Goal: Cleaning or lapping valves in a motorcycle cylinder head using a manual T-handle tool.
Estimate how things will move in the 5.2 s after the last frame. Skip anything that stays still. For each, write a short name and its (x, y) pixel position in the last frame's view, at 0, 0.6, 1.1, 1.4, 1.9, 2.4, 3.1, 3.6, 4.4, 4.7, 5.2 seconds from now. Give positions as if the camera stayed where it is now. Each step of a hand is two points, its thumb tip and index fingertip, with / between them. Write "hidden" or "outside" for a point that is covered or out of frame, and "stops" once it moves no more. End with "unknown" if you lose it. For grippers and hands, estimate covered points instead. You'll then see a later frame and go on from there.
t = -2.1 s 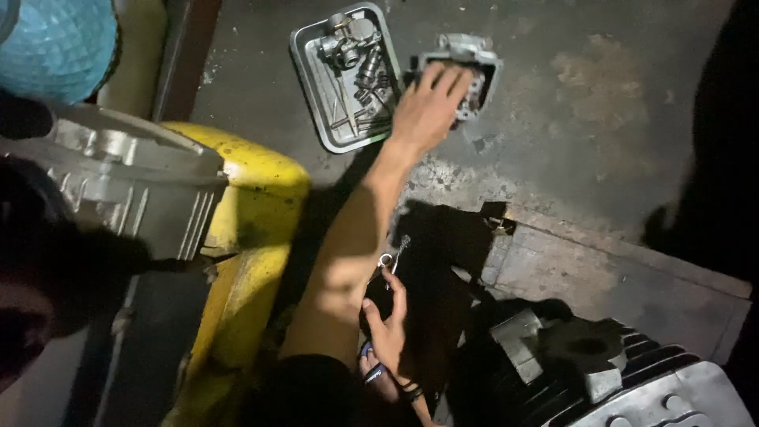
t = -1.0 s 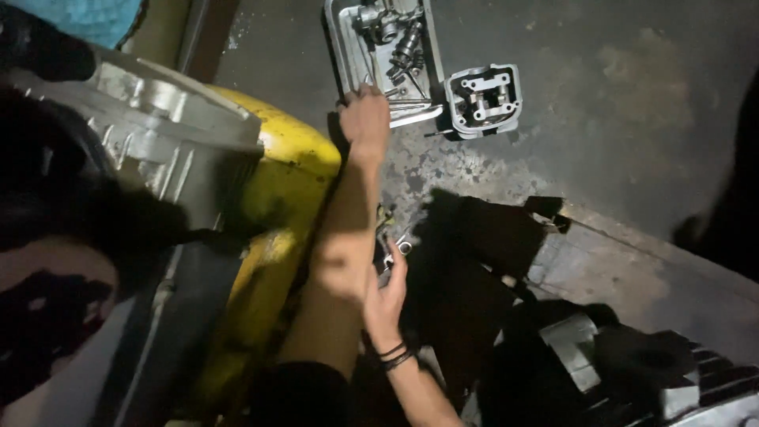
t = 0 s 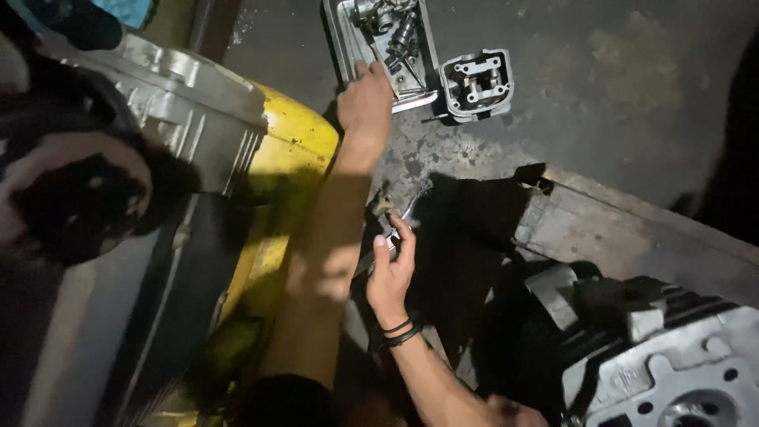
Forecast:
small aluminium rocker arm housing: (477, 85) (477, 85) (477, 85) (477, 85) (455, 97) (452, 56) (389, 64) (382, 65) (387, 69) stops
steel T-handle rod tool: (370, 57) (439, 342) (727, 203) outside (757, 153) outside outside outside outside outside outside
thin metal brush with frayed wire tip: (409, 210) (536, 197) (690, 182) outside (742, 168) outside outside outside outside outside outside
silver motorcycle cylinder head: (670, 380) (670, 380) (670, 380) (670, 380) (670, 380) (670, 380) (670, 380) (670, 380) (670, 380) (670, 380) (667, 339)
left hand: (373, 84)/(368, 78) (392, 280)/(396, 278) (583, 146)/(560, 137) (466, 110)/(463, 108) (447, 106)/(454, 72) (450, 75)/(455, 13) (379, 87)/(386, 36) (376, 92)/(381, 32) (550, 161)/(531, 152) (745, 364)/outside (726, 416)/(735, 393)
right hand: (380, 242)/(391, 219) (459, 289)/(423, 205) outside outside (717, 198)/(709, 182) (742, 181)/(745, 168) (756, 181)/(753, 171) (758, 176)/(755, 166) outside outside outside

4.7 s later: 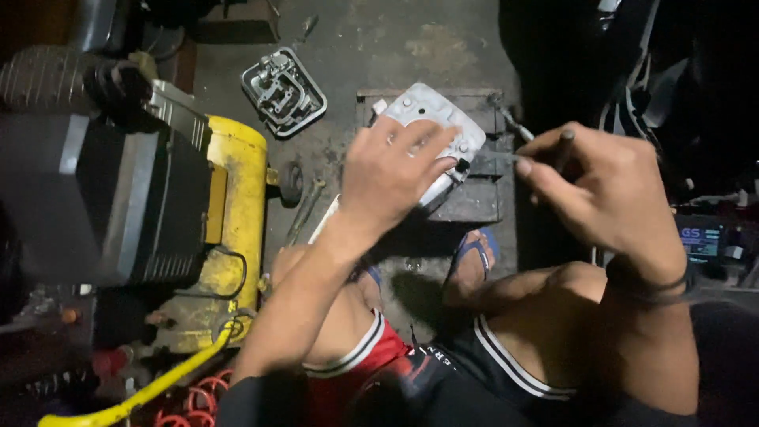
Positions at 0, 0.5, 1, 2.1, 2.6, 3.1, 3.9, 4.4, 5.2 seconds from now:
steel T-handle rod tool: (510, 157) (536, 191) (511, 204) (504, 200) (502, 201) (498, 193) (506, 185) (461, 215) (508, 204)
thin metal brush with frayed wire tip: (522, 130) (497, 158) (501, 168) (485, 164) (485, 167) (472, 157) (479, 154) (460, 168) (496, 170)
silver motorcycle cylinder head: (427, 140) (430, 176) (447, 177) (453, 179) stops
left hand: (455, 154)/(448, 115) (462, 190)/(467, 178) (412, 172)/(396, 134) (416, 193)/(399, 150) stops
right hand: (529, 162)/(535, 151) (503, 191)/(493, 184) (507, 194)/(493, 192) (495, 188)/(486, 188) (488, 189)/(478, 189) (476, 178)/(472, 185) (494, 171)/(483, 178) (455, 196)/(457, 202) (486, 191)/(478, 201)

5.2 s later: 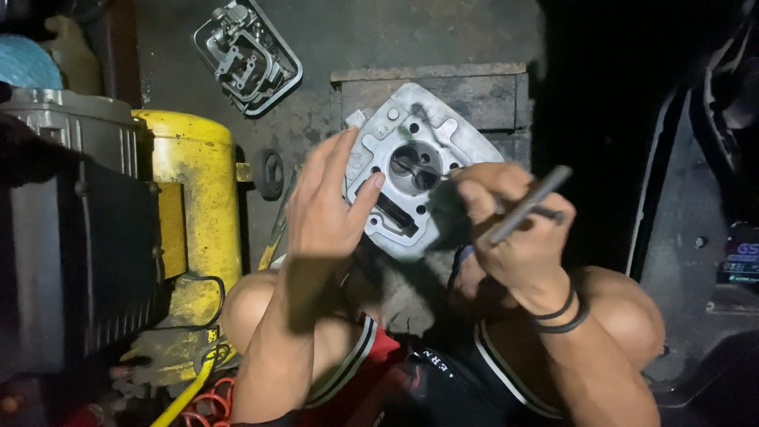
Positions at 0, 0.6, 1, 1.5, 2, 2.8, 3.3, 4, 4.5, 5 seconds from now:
steel T-handle rod tool: (486, 192) (533, 194) (536, 196) (521, 206) (496, 202) (474, 188) (474, 183) (533, 85) (476, 95) (476, 95)
thin metal brush with frayed wire tip: (469, 150) (502, 148) (504, 145) (492, 157) (461, 157) (437, 151) (437, 145) (513, 93) (478, 112) (533, 67)
silver motorcycle cylinder head: (416, 168) (410, 162) (400, 148) (399, 156) (398, 172) (403, 172) (406, 166) (417, 163) stops
left hand: (381, 179)/(356, 130) (425, 239)/(390, 151) (410, 230)/(366, 116) (416, 256)/(372, 133) (399, 254)/(374, 161) (407, 247)/(385, 161) (408, 250)/(384, 157) (419, 258)/(388, 144) (368, 179)/(340, 130) (357, 138)/(352, 159)
right hand: (458, 178)/(450, 191) (521, 184)/(516, 182) (518, 185)/(516, 183) (507, 198)/(503, 193) (474, 194)/(475, 191) (446, 179)/(448, 184) (449, 179)/(450, 184) (529, 125)/(513, 106) (498, 133)/(475, 117) (560, 75)/(560, 55)

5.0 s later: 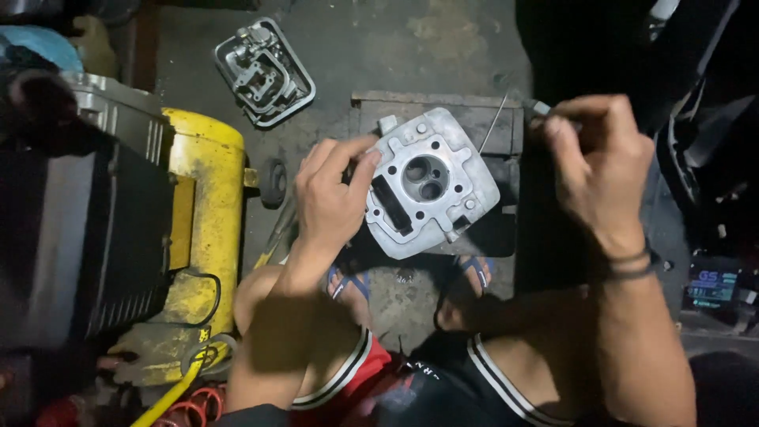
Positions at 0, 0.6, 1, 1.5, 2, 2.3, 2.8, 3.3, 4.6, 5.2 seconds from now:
thin metal brush with frayed wire tip: (540, 108) (447, 161) (431, 161) (434, 154) (431, 165) (426, 166) (428, 163) (435, 165) (436, 161) (442, 163)
left hand: (379, 154)/(370, 173) (393, 156)/(388, 148) (397, 154)/(393, 135) (394, 157)/(386, 139) (398, 161)/(386, 140) stops
right hand: (562, 117)/(564, 100) (468, 154)/(467, 155) (446, 163)/(450, 162) (454, 159)/(454, 154) (460, 167)/(454, 167) (452, 170)/(452, 173) (454, 163)/(456, 164) (459, 165)/(461, 170) (449, 166)/(457, 171) (454, 168)/(464, 164)

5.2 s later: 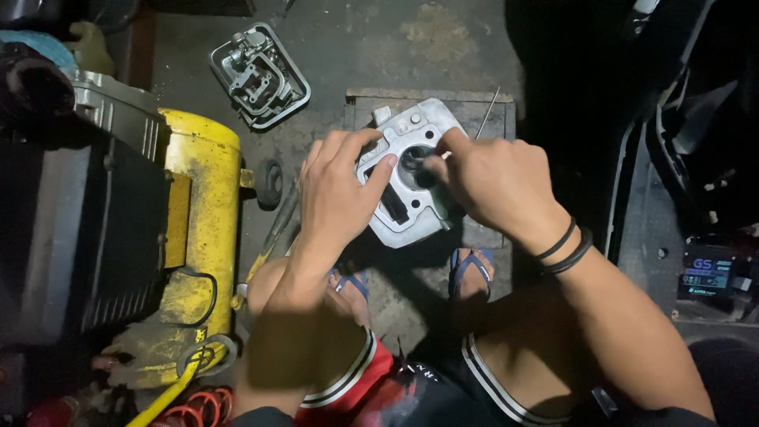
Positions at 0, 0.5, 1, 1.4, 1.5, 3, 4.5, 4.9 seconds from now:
thin metal brush with frayed wire tip: (434, 158) hidden hidden hidden hidden (423, 155) (419, 159) (417, 161)
left hand: (392, 156)/(377, 135) (391, 156)/(377, 135) (391, 156)/(378, 137) (391, 157)/(377, 135) (389, 157)/(375, 137) (379, 162)/(365, 128) stops
right hand: (446, 161)/(456, 158) (433, 159)/(440, 157) (425, 151)/(428, 154) (421, 158)/(429, 161) (432, 148)/(437, 153) (437, 155)/(445, 160) (436, 158)/(442, 160) (425, 154)/(434, 155)

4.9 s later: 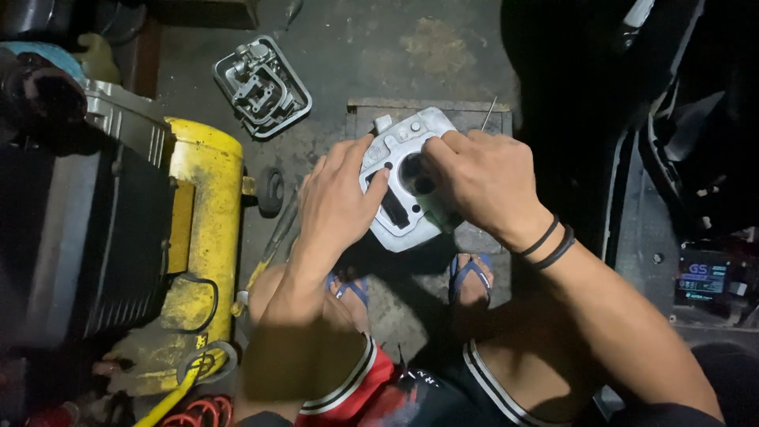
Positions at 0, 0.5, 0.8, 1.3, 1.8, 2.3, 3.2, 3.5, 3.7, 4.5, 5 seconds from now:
thin metal brush with frayed wire tip: (419, 169) (417, 171) (416, 172) (415, 170) (429, 166) (444, 161) (432, 169) (444, 171) (465, 154) (436, 167) (426, 172)
left hand: (383, 169)/(366, 139) (384, 172)/(365, 140) (385, 171)/(366, 139) (384, 170)/(365, 139) (385, 171)/(365, 138) (384, 173)/(365, 141) (430, 179)/(429, 157) (436, 176)/(434, 169) (435, 176)/(433, 172) (412, 167)/(421, 158) (420, 178)/(422, 169)
right hand: (426, 162)/(435, 164) (430, 157)/(440, 164) (434, 172)/(434, 168) (426, 168)/(433, 172) (422, 171)/(431, 175) (451, 173)/(446, 147) (451, 160)/(470, 195) (462, 162)/(471, 188) (478, 150)/(481, 150) (445, 175)/(454, 169) (445, 165)/(461, 194)

